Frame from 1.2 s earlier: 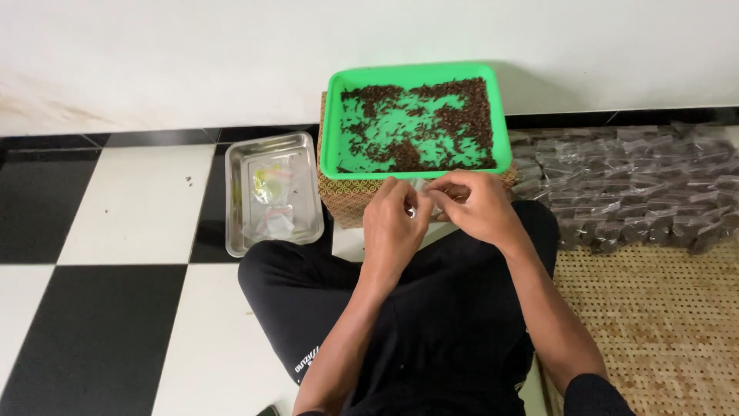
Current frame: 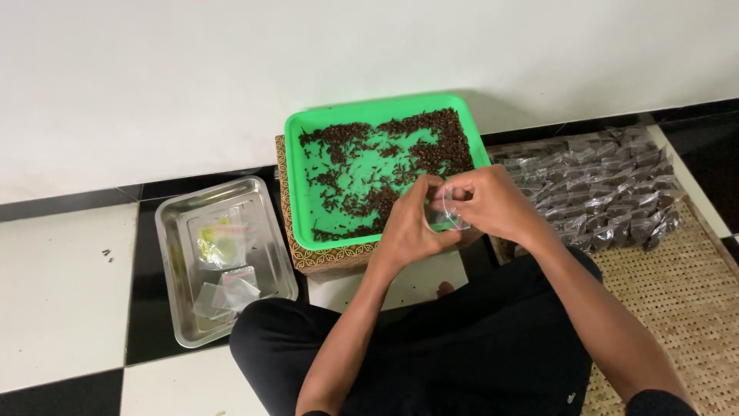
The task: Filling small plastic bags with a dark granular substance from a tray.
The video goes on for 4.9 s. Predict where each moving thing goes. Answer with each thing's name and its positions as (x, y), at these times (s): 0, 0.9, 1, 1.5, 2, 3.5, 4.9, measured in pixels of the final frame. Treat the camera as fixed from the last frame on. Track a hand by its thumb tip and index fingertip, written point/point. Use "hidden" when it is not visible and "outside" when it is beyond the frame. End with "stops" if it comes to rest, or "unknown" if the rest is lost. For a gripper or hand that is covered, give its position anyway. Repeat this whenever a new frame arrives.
small clear plastic zip bag: (442, 211) (412, 206) (410, 203) (410, 215) (406, 208) (407, 193) (383, 184)
handful of dark brown granules: hidden hidden hidden hidden hidden (447, 154) (407, 148)
left hand: (468, 237)/(448, 189) (373, 190)/(372, 183) (369, 188)/(365, 183) (420, 223)/(412, 188) (425, 210)/(407, 186) (425, 197)/(405, 183) (398, 188)/(380, 183)
right hand: (444, 208)/(439, 203) (415, 198)/(413, 193) (408, 201)/(406, 194) (416, 210)/(416, 215) (412, 202)/(402, 201) (440, 158)/(436, 140) (412, 132)/(397, 133)

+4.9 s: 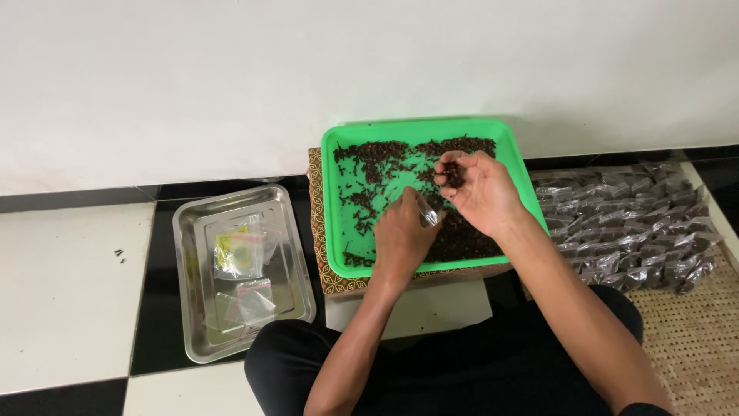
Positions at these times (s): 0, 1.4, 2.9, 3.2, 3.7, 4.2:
small clear plastic zip bag: (426, 211) (413, 207) (371, 207) (404, 216) stops
handful of dark brown granules: (453, 174) hidden (405, 200) (442, 192) (439, 217) (447, 195)
left hand: (442, 218)/(423, 210) (438, 209)/(415, 202) (399, 205)/(385, 204) (428, 218)/(413, 214) (429, 220)/(411, 216) (432, 224)/(410, 215)
right hand: (460, 158)/(443, 158) (428, 162)/(417, 168) (383, 208)/(372, 201) (429, 203)/(423, 179) (429, 224)/(424, 214) (436, 198)/(429, 187)

